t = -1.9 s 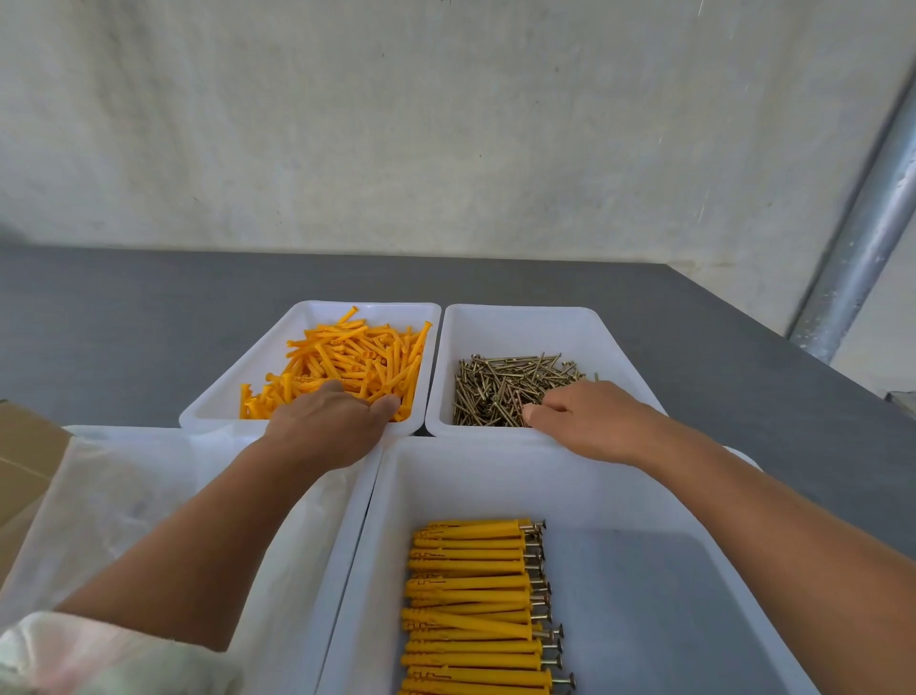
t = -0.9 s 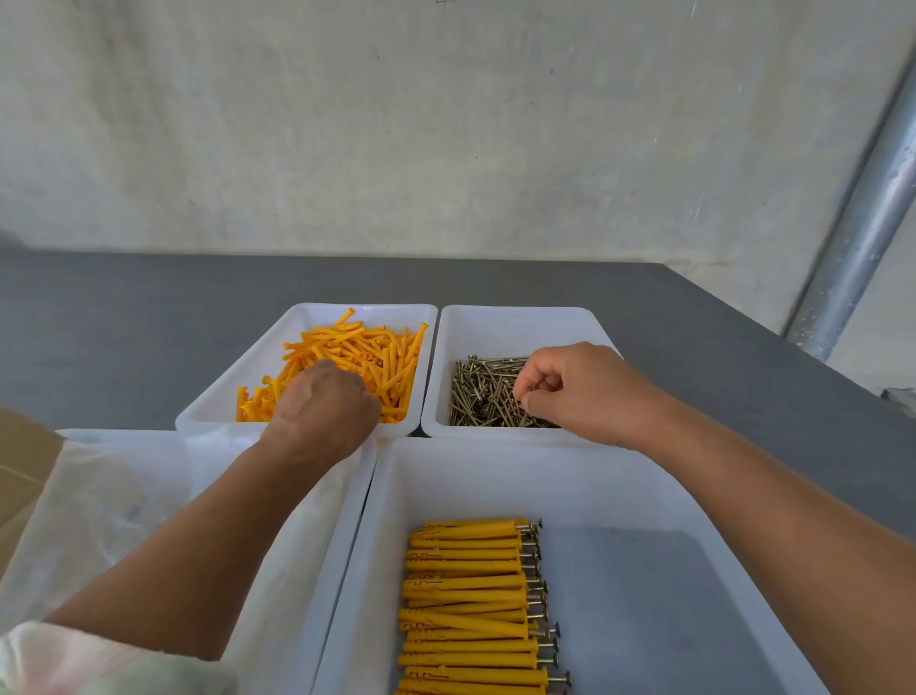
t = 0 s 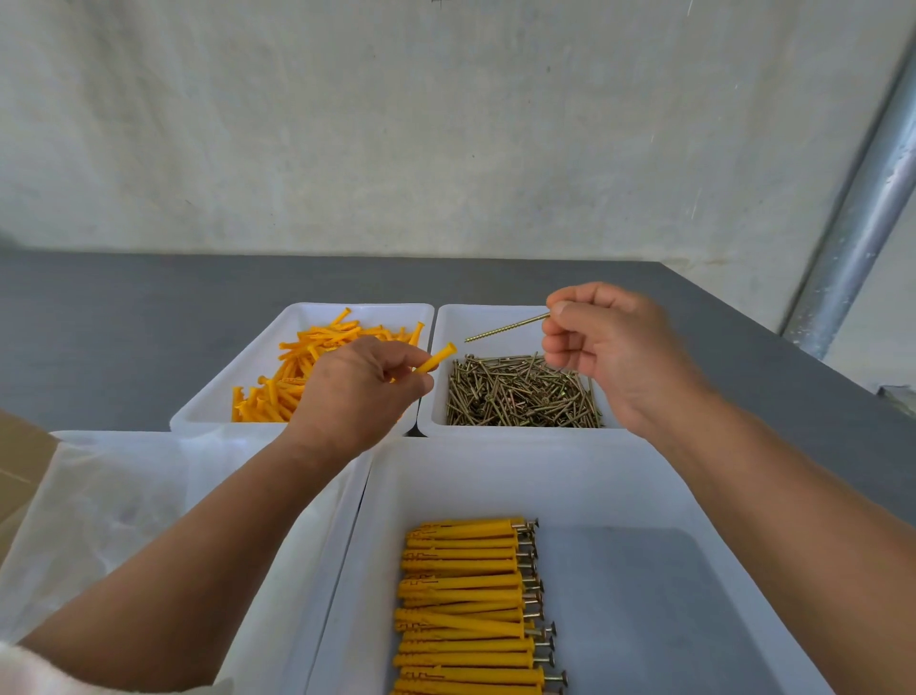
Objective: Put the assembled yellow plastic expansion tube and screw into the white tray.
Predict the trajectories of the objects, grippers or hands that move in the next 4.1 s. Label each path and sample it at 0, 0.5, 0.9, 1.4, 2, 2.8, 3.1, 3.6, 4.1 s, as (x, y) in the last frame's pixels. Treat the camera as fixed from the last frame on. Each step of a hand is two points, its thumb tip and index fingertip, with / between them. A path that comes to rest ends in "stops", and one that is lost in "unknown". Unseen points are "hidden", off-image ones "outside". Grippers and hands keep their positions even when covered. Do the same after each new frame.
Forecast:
yellow plastic expansion tube: (424, 367) (426, 374) (439, 384) (453, 403) (455, 455) (459, 539) stops
long metal screw: (507, 328) (500, 340) (488, 366) (500, 389) hidden hidden hidden hidden hidden
left hand: (428, 372)/(437, 361) (434, 379)/(440, 364) (451, 390)/(458, 378) (464, 407)/(471, 396) (458, 388)/(458, 398) (354, 389)/(350, 387) (363, 388)/(347, 410) (363, 391)/(354, 401) (358, 395)/(334, 404)
right hand: (550, 311)/(544, 307) (538, 322)/(532, 318) (518, 349)/(510, 348) (505, 381)/(485, 373) (509, 450)/(492, 454) (493, 446)/(494, 465) (517, 396)/(553, 435) (515, 396)/(546, 438) (515, 398)/(549, 450)

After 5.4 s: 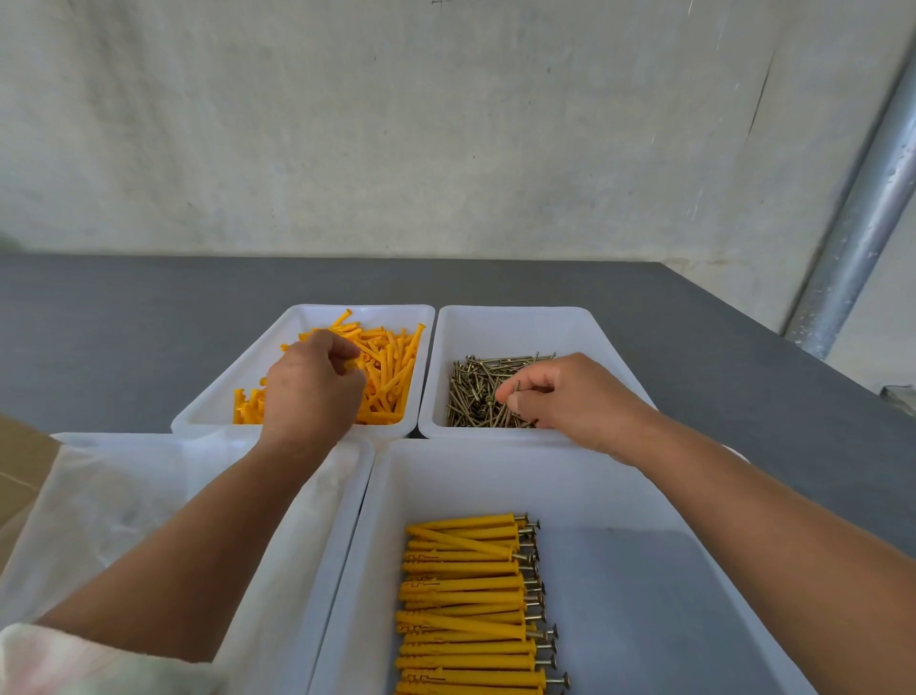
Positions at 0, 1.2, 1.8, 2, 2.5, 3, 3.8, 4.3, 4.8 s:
yellow plastic expansion tube: (352, 364) (409, 425) (414, 437) (416, 440) (419, 446) (421, 453) (428, 467) (459, 518) hidden
long metal screw: hidden (473, 374) (472, 391) (474, 396) (475, 407) hidden hidden hidden hidden
left hand: (349, 368)/(354, 349) (441, 388)/(461, 375) (449, 405)/(467, 392) (455, 408)/(468, 396) (461, 416)/(470, 399) (466, 427)/(472, 402) (442, 429)/(460, 392) (439, 428)/(460, 413) (474, 514)/(474, 480)
right hand: (507, 394)/(505, 405) (490, 369)/(468, 364) (485, 379)/(470, 382) (479, 384)/(465, 386) (474, 397)/(454, 389) (478, 414)/(441, 406) (473, 449)/(450, 450) (511, 494)/(505, 501) (512, 486)/(527, 496)

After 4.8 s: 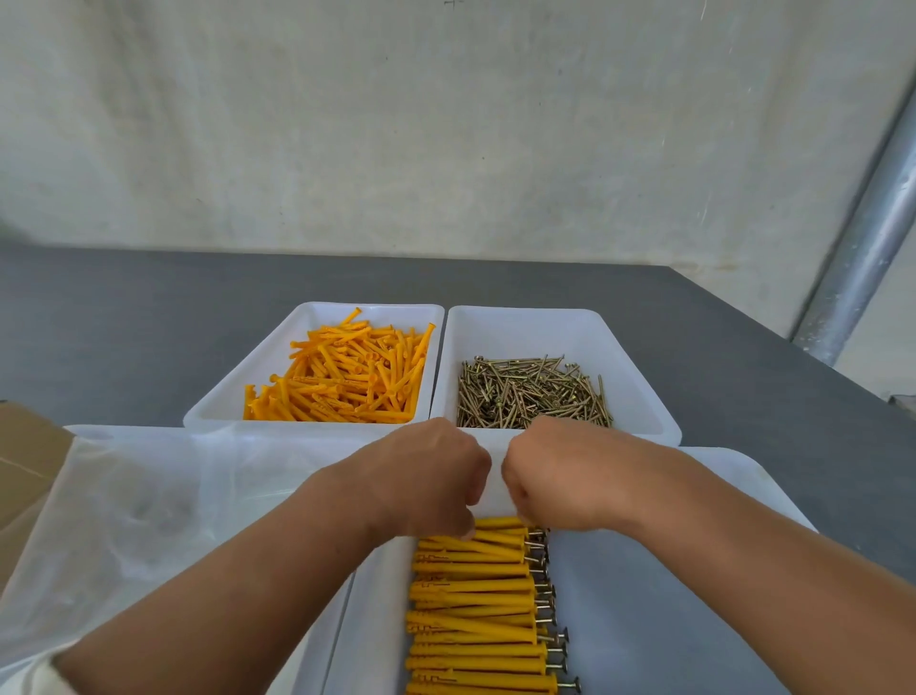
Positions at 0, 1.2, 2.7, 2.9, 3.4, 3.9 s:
left hand: (485, 515)/(485, 482) (464, 530)/(475, 523) (493, 454)/(494, 458) (431, 374)/(436, 384) (398, 379)/(388, 403) (402, 390)/(375, 430)
right hand: (524, 489)/(540, 499) (544, 546)/(591, 549) (508, 409)/(548, 435) (526, 383)/(562, 418) (523, 399)/(565, 457) (516, 403)/(513, 425)

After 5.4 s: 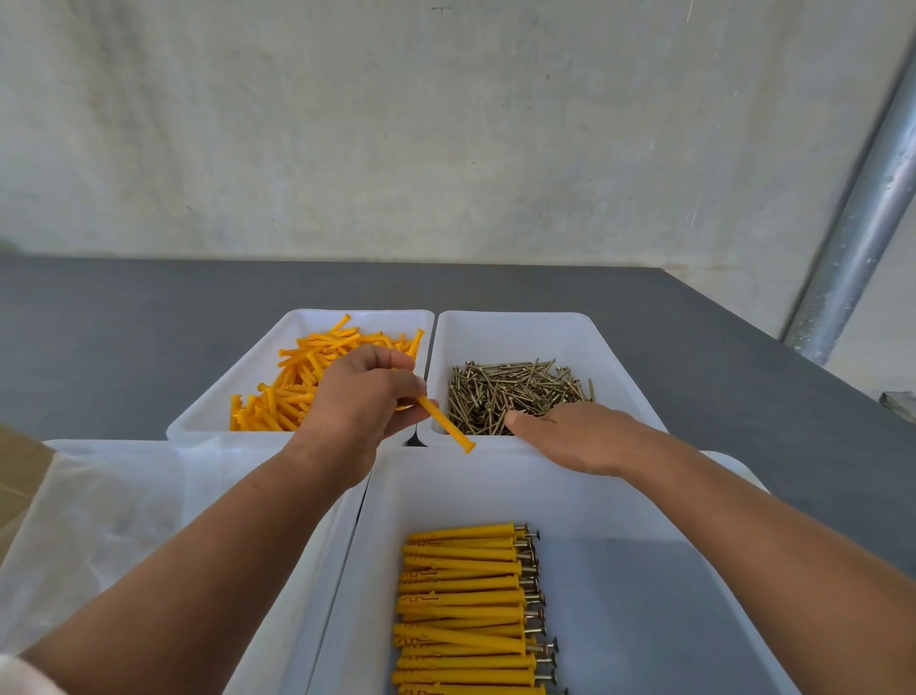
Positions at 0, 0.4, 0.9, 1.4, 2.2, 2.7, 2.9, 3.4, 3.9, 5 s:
yellow plastic expansion tube: (438, 416) (436, 426) (392, 393) (394, 391) (408, 383) (432, 390) (435, 394) (435, 431) (459, 520) (462, 531)
long metal screw: hidden hidden (490, 369) (483, 375) (476, 381) (484, 397) (486, 404) hidden hidden hidden
left hand: (417, 386)/(412, 369) (438, 393)/(429, 379) (384, 376)/(388, 377) (389, 378)/(391, 379) (391, 367)/(397, 371) (413, 368)/(410, 376) (417, 369)/(415, 380) (421, 362)/(405, 375) (376, 372)/(361, 370) (413, 403)/(394, 426)
right hand: (504, 407)/(549, 460) (537, 406)/(524, 409) (541, 347)/(525, 345) (529, 354)/(515, 353) (512, 381)/(500, 371) (495, 398)/(476, 390) (489, 404)/(470, 394) (480, 433)/(481, 442) (509, 503)/(520, 516) (511, 405)/(557, 462)

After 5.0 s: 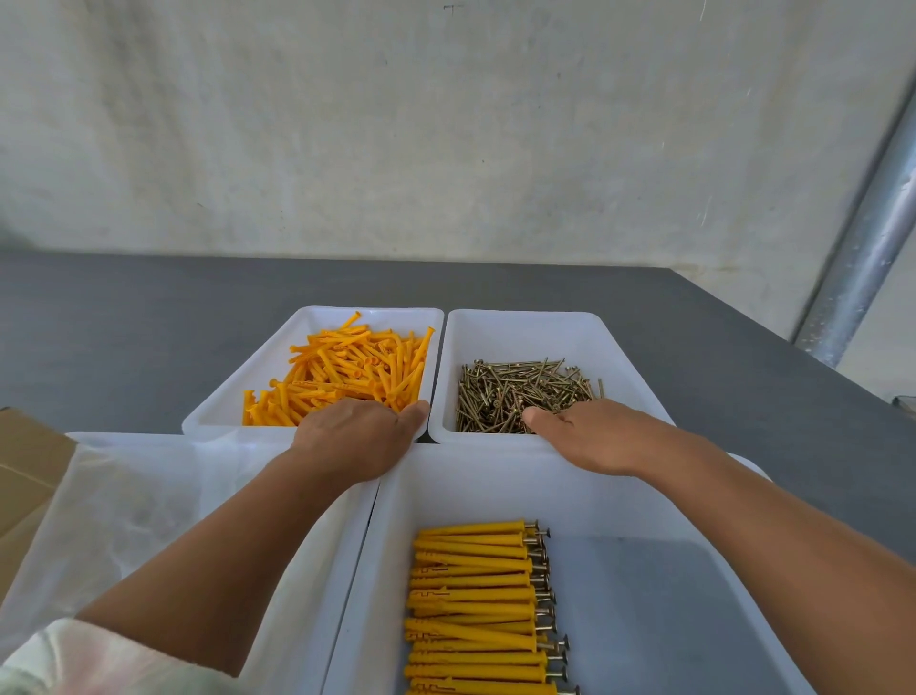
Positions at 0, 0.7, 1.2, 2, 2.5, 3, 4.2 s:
yellow plastic expansion tube: hidden hidden hidden (450, 388) (458, 398) (464, 403) (489, 447)
left hand: (424, 400)/(405, 423) (402, 403)/(387, 432) (391, 408)/(409, 405) (451, 386)/(459, 379) (461, 397)/(472, 391) (468, 401)/(478, 395) (486, 439)/(483, 431)
right hand: (522, 403)/(567, 462) (523, 406)/(573, 461) (546, 421)/(534, 440) (574, 343)/(553, 338) (569, 346)/(547, 343) (546, 357)/(525, 355) (489, 450)/(491, 446)

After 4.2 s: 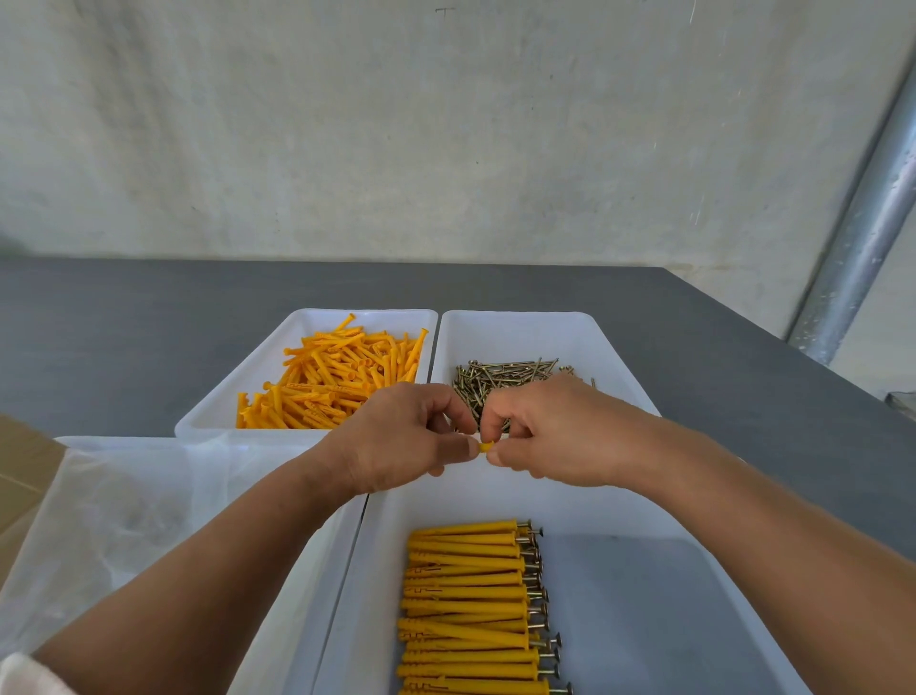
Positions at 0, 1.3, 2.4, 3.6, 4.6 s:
left hand: (478, 439)/(475, 431) (400, 398)/(364, 446) (409, 401)/(365, 437) (397, 398)/(367, 436) (399, 423)/(404, 425)
right hand: (480, 450)/(482, 446) (509, 402)/(553, 443) (524, 408)/(535, 447) (519, 408)/(560, 439) (521, 412)/(483, 416)

